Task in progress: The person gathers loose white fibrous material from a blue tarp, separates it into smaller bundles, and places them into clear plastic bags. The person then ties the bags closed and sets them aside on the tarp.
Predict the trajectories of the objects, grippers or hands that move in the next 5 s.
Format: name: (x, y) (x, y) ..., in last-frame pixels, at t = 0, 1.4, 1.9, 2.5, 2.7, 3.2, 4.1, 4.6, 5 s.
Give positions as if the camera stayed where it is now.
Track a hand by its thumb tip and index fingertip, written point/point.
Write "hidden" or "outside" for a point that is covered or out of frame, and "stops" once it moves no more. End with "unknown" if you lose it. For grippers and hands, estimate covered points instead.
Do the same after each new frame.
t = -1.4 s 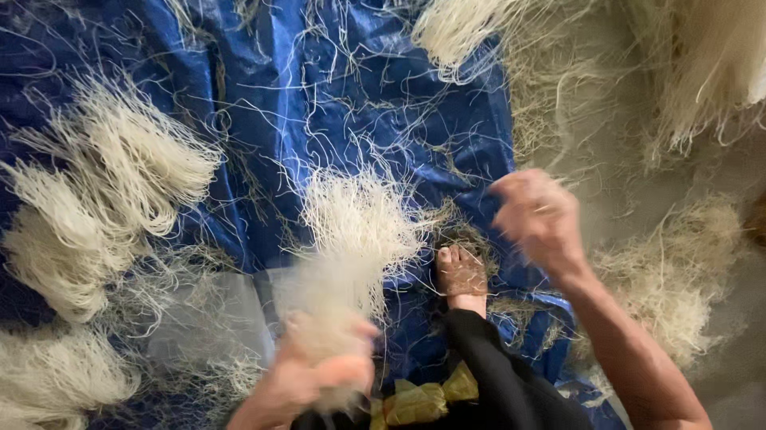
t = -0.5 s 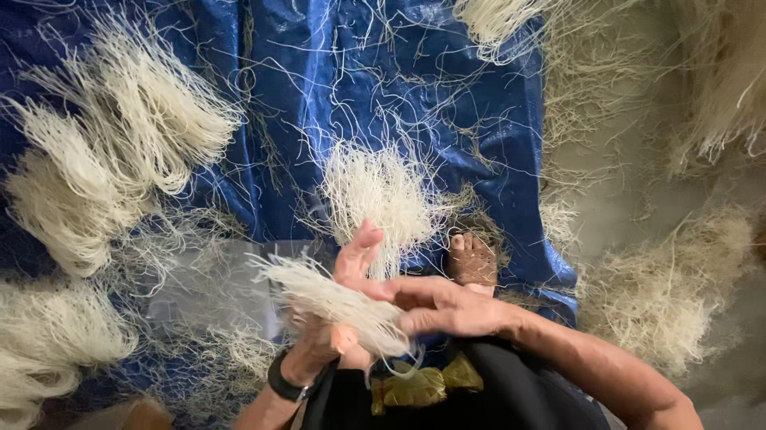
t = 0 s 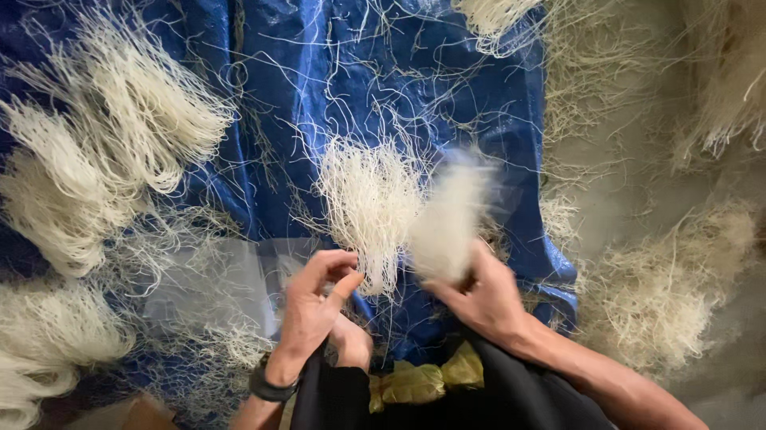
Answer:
small handful of white noodle strands: (449, 221) (439, 205) hidden hidden hidden hidden hidden hidden hidden
left hand: (363, 278)/(357, 256) (366, 261)/(373, 276) (431, 282)/(416, 235) (393, 295)/(371, 261) (307, 298)/(281, 284) (266, 366)/(239, 368) (279, 326)/(247, 319) (295, 319)/(285, 330) (269, 330)/(271, 338)
right hand: (425, 282)/(449, 256) (428, 246)/(433, 257) (411, 247)/(428, 248) (425, 233)/(429, 211) (425, 235)/(432, 205) (410, 336)/(383, 331) (303, 295)/(297, 294) (302, 306)/(301, 303) (295, 331)/(293, 310)

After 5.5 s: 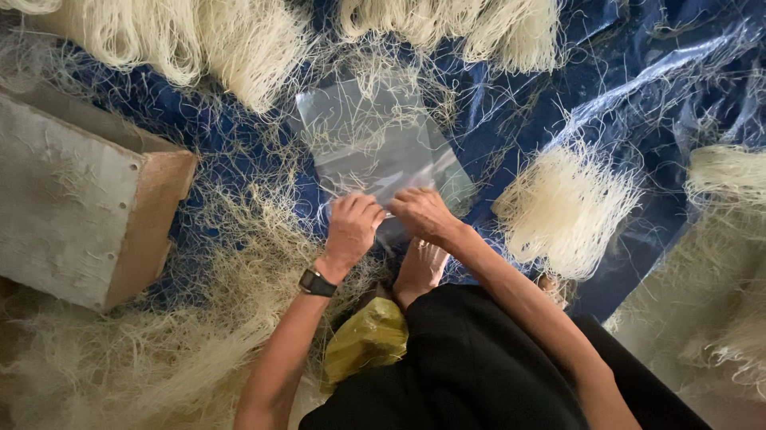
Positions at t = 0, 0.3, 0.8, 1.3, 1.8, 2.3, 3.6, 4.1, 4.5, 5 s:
clear plastic bag: (371, 149) (371, 151) (369, 152) (370, 153) (373, 156) (374, 158) stops
left hand: (385, 214)/(377, 212) (382, 221)/(379, 215) (376, 224)/(373, 223) (395, 228)/(382, 225) (389, 221)/(378, 228) (395, 221)/(386, 223) (391, 227)/(392, 220) (387, 223)/(387, 217) (357, 230)/(357, 229) (348, 238)/(343, 192)

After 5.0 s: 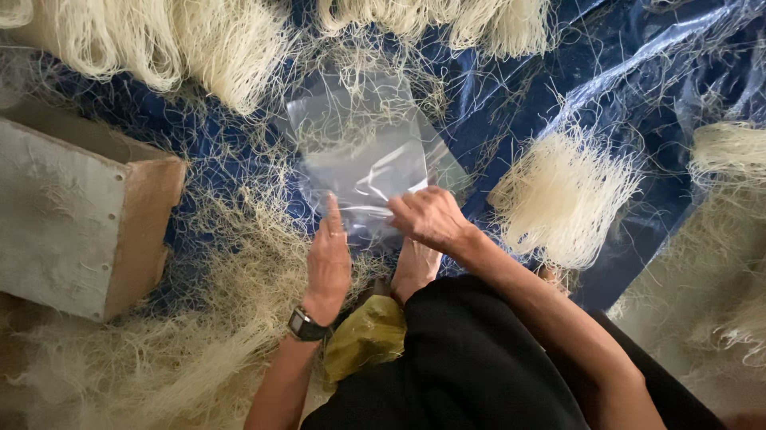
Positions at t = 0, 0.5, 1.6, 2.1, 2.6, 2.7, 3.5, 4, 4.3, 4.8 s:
bundle of white noodle strands: (564, 198) (564, 198) (543, 197) (540, 203) (540, 210) (541, 208) (539, 227) (572, 220) (544, 226) (513, 230)
clear plastic bag: (360, 161) (382, 165) (377, 169) (377, 169) (377, 169) (377, 169) (377, 169) (373, 161) (369, 162) (372, 155)
left hand: (340, 239)/(331, 192) (373, 224)/(359, 191) (551, 221)/(525, 188) (547, 243)/(530, 242) (515, 230)/(520, 232) (521, 246)/(518, 238) (398, 211)/(391, 205) (388, 220)/(388, 214) (383, 202)/(380, 209) (386, 191)/(364, 180)
right hand: (393, 211)/(401, 207) (440, 201)/(442, 191) (511, 187)/(585, 161) (502, 197)/(561, 152) (497, 223)/(542, 159) (496, 211)/(549, 153) (494, 217)/(520, 175) (524, 203)/(557, 150) (496, 245)/(494, 184) (476, 258)/(457, 209)

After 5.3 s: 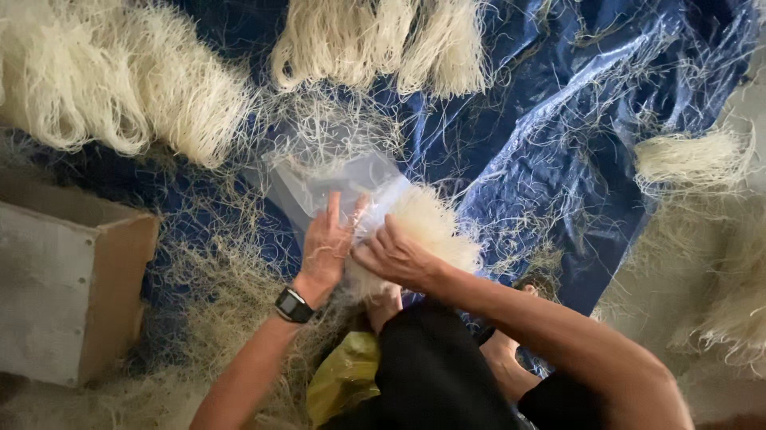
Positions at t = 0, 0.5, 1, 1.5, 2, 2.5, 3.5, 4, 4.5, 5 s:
bundle of white noodle strands: (416, 239) (407, 248) (376, 244) (370, 239) (368, 236) (317, 212) (313, 184) stops
clear plastic bag: (340, 197) (341, 195) (345, 200) (351, 214) (348, 212) (317, 210) (314, 184) stops
left hand: (356, 216)/(346, 190) (372, 232)/(387, 205) (367, 266)/(357, 260) (361, 286)/(357, 278) (365, 281)/(361, 277) (345, 263)/(338, 267) (346, 247)/(352, 241) (332, 227)/(326, 221) (343, 240)/(347, 238) (331, 231)/(329, 223)
right hand: (375, 256)/(360, 247) (371, 236)/(398, 221) (355, 224)/(365, 198) (371, 276)/(376, 240) (390, 267)/(398, 231) (358, 239)/(354, 249) (342, 248)/(356, 250) (341, 245)/(356, 242) (347, 240)/(353, 243) (344, 241)/(345, 229)

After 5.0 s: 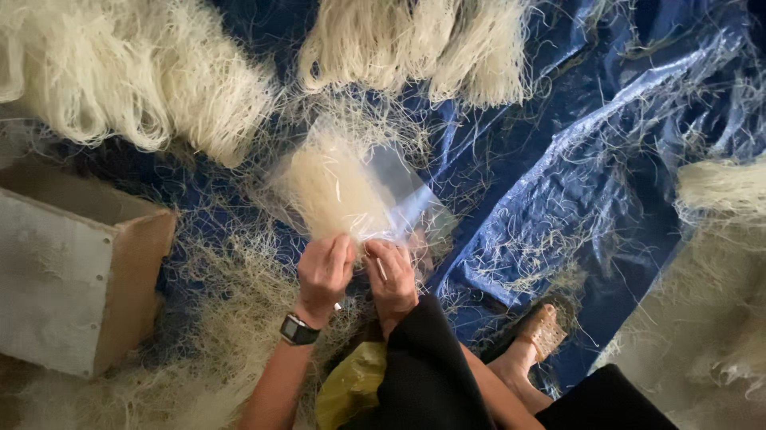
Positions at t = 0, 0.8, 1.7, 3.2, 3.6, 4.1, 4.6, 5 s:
bundle of white noodle strands: (333, 191) (334, 188) (330, 186) (352, 193) (340, 214) (444, 224) (586, 266) (545, 260)
clear plastic bag: (333, 191) (332, 188) (329, 184) (352, 190) (341, 214) (447, 224) (587, 271) (548, 265)
left hand: (349, 246)/(348, 238) (382, 245)/(371, 226) (377, 241)/(363, 224) (367, 246)/(368, 228) (319, 256)/(320, 243) (424, 248)/(425, 226) (520, 252)/(533, 225) (517, 255)/(518, 216)
right hand: (362, 256)/(364, 244) (388, 213)/(384, 203) (379, 206)/(373, 198) (397, 255)/(389, 246) (412, 250)/(409, 231) (542, 246)/(533, 215) (640, 301)/(658, 271) (546, 271)/(541, 276)

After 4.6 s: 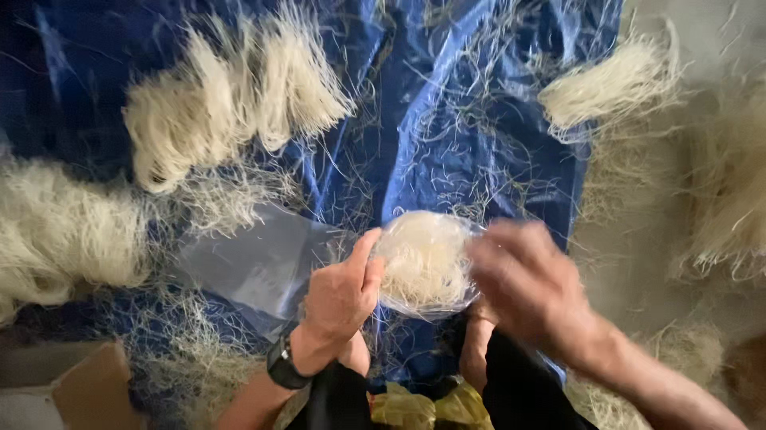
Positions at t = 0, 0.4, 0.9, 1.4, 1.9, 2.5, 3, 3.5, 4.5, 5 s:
bundle of white noodle strands: (423, 258) (408, 260) (409, 257) (413, 261) (402, 245) (405, 247) (401, 239) (411, 233) (406, 246) (414, 227)
clear plastic bag: (425, 263) (412, 263) (417, 265) (420, 273) (400, 248) (402, 251) (400, 243) (411, 237) (406, 248) (413, 232)
left hand: (377, 265)/(377, 235) (366, 273)/(360, 233) (384, 285)/(381, 247) (409, 366)/(425, 321) (408, 280)/(410, 265) (416, 277)/(415, 279) (388, 286)/(402, 267) (396, 237)/(396, 218) (374, 251)/(374, 243) (376, 252)/(374, 227)
right hand: (469, 276)/(458, 247) (423, 265)/(418, 272) (434, 287)/(413, 271) (410, 273)/(415, 278) (445, 311)/(418, 271) (445, 292)/(432, 284) (449, 250)/(453, 258) (449, 266)/(442, 245) (417, 232)/(416, 228) (396, 272)/(407, 219)

